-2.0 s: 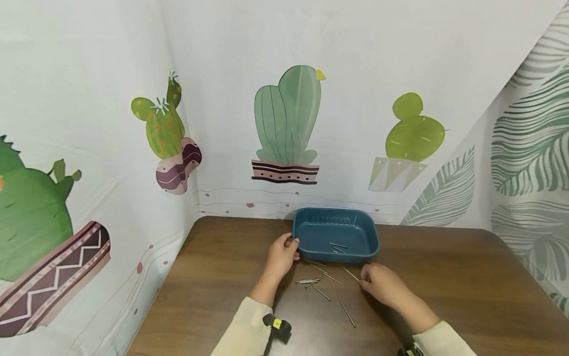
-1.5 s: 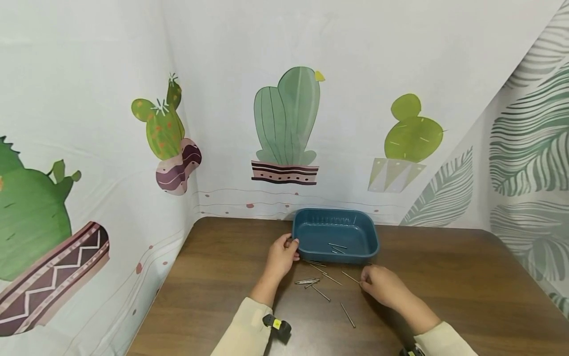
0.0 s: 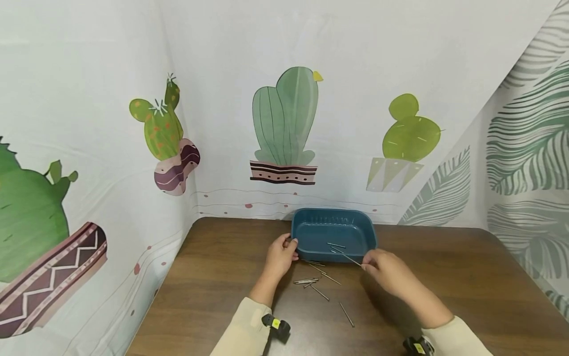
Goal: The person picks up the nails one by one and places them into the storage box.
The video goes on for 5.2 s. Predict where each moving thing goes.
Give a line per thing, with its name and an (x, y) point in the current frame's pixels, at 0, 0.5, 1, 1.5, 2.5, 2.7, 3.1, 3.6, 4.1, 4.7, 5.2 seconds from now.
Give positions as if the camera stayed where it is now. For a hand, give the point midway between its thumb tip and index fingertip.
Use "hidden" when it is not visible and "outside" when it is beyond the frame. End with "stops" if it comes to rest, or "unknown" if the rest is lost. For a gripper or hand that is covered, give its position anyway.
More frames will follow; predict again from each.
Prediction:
long silver nail: (352, 260) (355, 247) (354, 235) (352, 232) hidden hidden (337, 242) stops
right hand: (367, 268) (369, 254) (367, 243) (364, 239) (359, 237) (360, 237) (364, 237) (369, 242) (381, 253) (384, 264) (385, 272)

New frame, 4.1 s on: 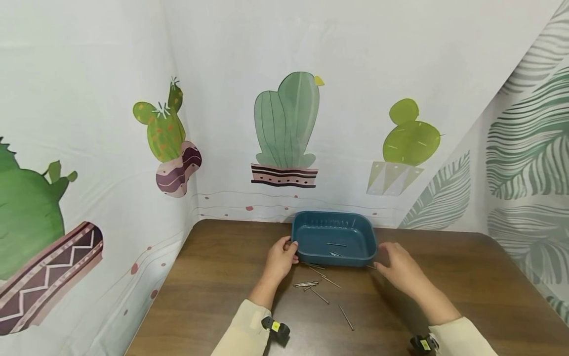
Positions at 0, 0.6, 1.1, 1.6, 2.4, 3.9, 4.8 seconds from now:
long silver nail: (372, 267) (372, 267) (373, 267) (374, 269) (373, 270) (376, 269) (383, 260)
right hand: (381, 256) (384, 267) (385, 275) (385, 276) (385, 276) (389, 276) (395, 267)

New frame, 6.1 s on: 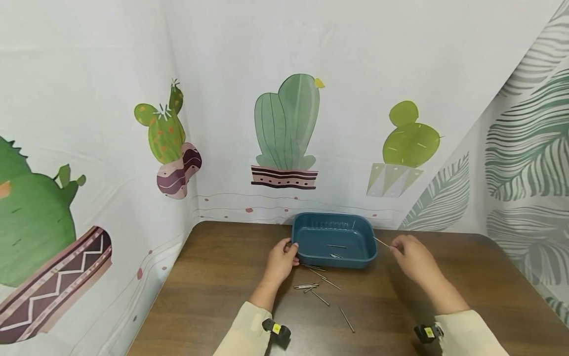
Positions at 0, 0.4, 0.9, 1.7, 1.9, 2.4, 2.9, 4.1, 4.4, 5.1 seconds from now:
long silver nail: (383, 243) (374, 240) (362, 239) (350, 238) (349, 237) (346, 237) (340, 253) stops
right hand: (396, 250) (388, 248) (375, 247) (363, 244) (362, 244) (359, 243) (355, 238) (355, 244) (356, 250) (352, 277)

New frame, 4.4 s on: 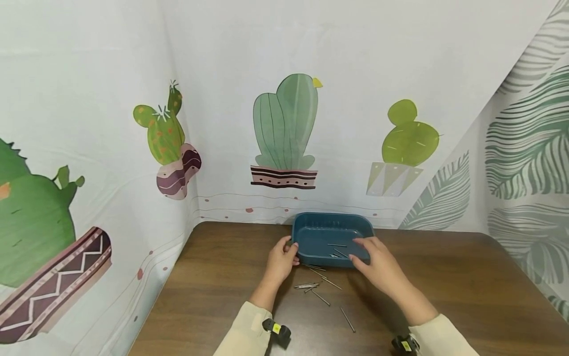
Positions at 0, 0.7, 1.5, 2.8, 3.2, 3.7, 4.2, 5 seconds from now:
long silver nail: (348, 319) (348, 319) (348, 319) (346, 304) (347, 301) stops
right hand: (355, 249) (352, 276) (348, 309) (349, 310) (352, 305) stops

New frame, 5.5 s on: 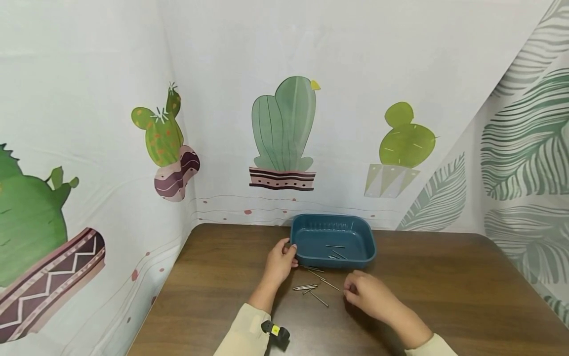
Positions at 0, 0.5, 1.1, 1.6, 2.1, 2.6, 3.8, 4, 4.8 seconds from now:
long silver nail: (345, 291) (346, 277) (344, 259) (343, 246) (344, 234) (345, 230) hidden hidden hidden
right hand: (349, 294) (350, 280) (349, 262) (347, 249) (348, 236) (349, 232) (353, 226) (353, 227) (369, 234)

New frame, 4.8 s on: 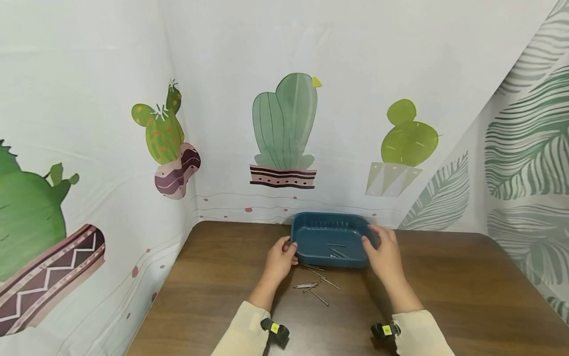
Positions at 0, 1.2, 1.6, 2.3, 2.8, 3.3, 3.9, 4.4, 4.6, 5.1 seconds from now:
left hand: (296, 241) (296, 241) (296, 241) (291, 238) (284, 246) (296, 274) (304, 284) (304, 286) stops
right hand: (370, 233) (379, 245) stops

